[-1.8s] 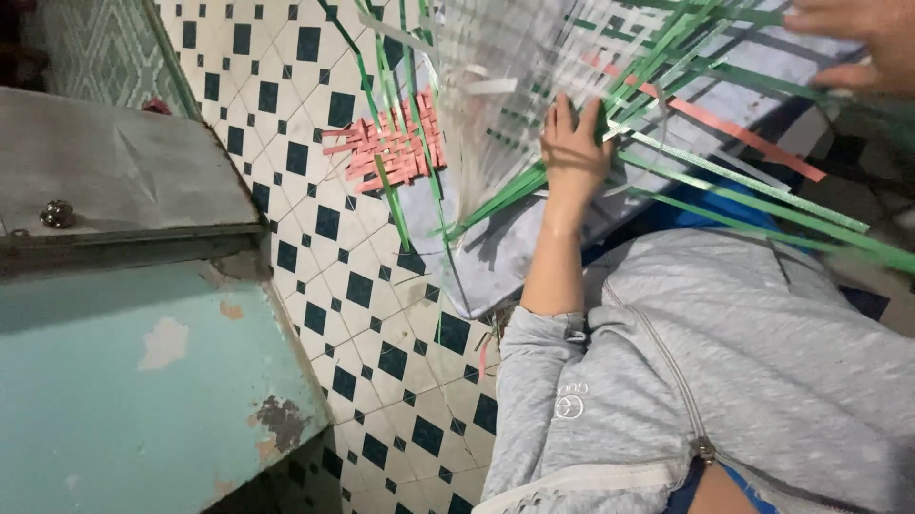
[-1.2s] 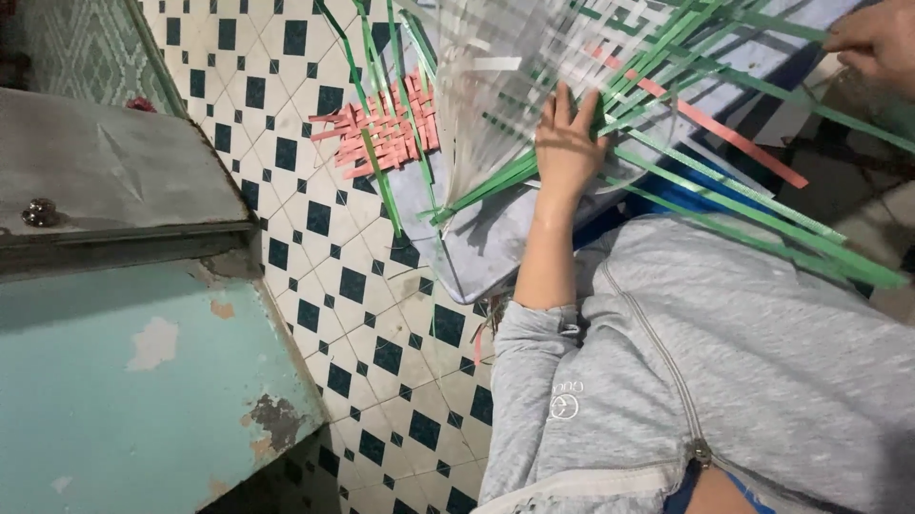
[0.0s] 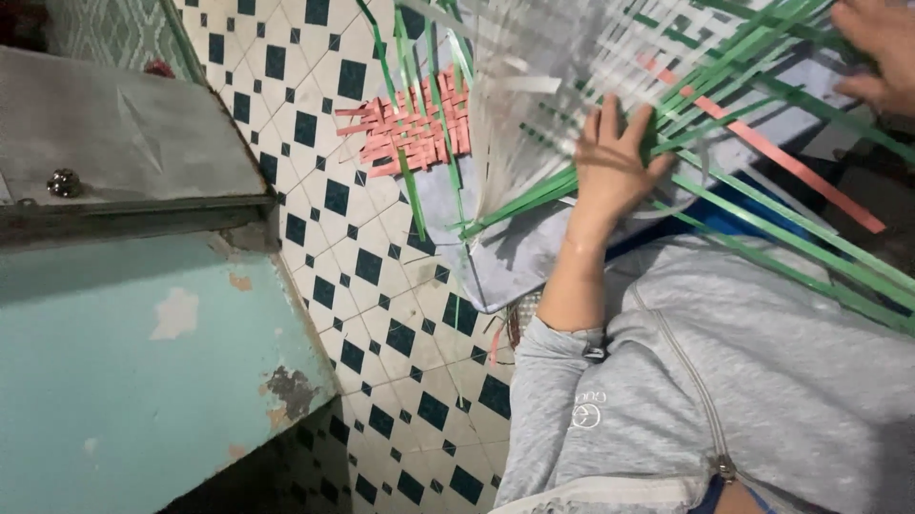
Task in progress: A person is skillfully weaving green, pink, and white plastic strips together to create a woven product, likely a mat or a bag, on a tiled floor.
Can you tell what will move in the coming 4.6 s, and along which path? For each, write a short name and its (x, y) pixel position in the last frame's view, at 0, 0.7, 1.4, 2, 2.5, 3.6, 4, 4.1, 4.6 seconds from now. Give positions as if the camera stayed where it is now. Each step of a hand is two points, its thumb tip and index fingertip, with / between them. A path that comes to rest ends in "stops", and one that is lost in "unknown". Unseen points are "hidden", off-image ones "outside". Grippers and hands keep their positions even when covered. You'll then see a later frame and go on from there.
left hand: (674, 159)/(647, 105) (675, 134)/(643, 91) (674, 129)/(644, 94) (681, 131)/(649, 88) (688, 140)/(680, 73) (684, 137)/(691, 56) (691, 139)/(695, 50) (687, 137)/(696, 51) (670, 99)/(696, 45)
right hand: (832, 91)/(823, 20) (792, 117)/(799, 55) (772, 120)/(792, 48) (765, 107)/(775, 50) (773, 102)/(774, 56) (786, 110)/(783, 93) (782, 101)/(785, 88) (780, 87)/(781, 67) (714, 41)/(712, 37)

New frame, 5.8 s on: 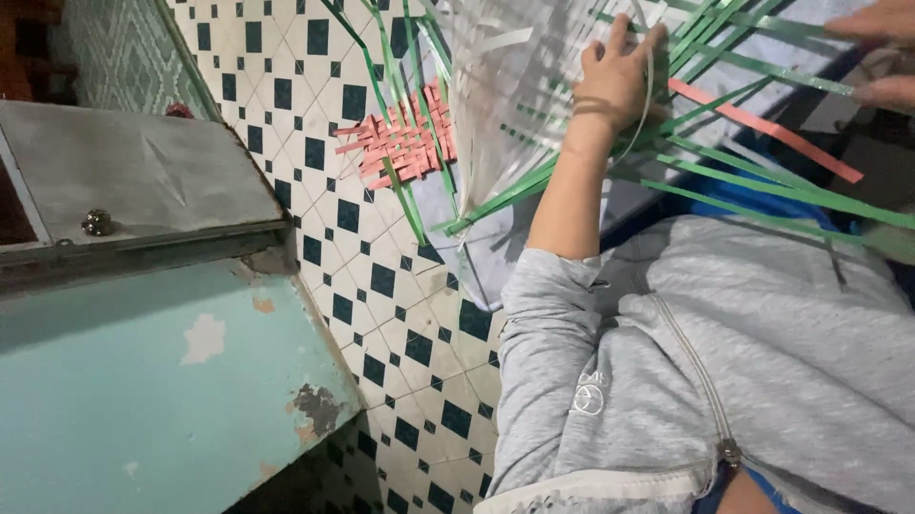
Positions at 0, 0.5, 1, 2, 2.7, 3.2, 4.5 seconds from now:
green and white woven strip panel: (579, 64) (571, 64) (574, 63) (572, 61) (563, 65) stops
green plastic strip: (715, 104) (697, 110) (698, 149) (710, 142) (689, 160) (712, 145) (697, 95)

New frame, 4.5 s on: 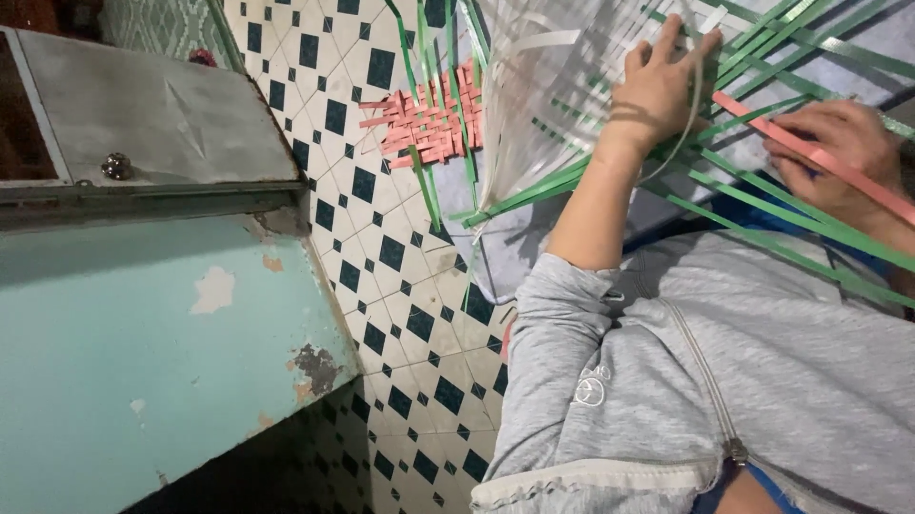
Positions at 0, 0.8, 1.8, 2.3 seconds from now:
left hand: (701, 126)/(715, 34) (700, 114)/(696, 44) (680, 166)/(665, 144) (695, 158)/(687, 157)
right hand: (764, 145)/(776, 135) (740, 155)/(753, 126) (751, 163)/(739, 129) (779, 144)/(732, 155)

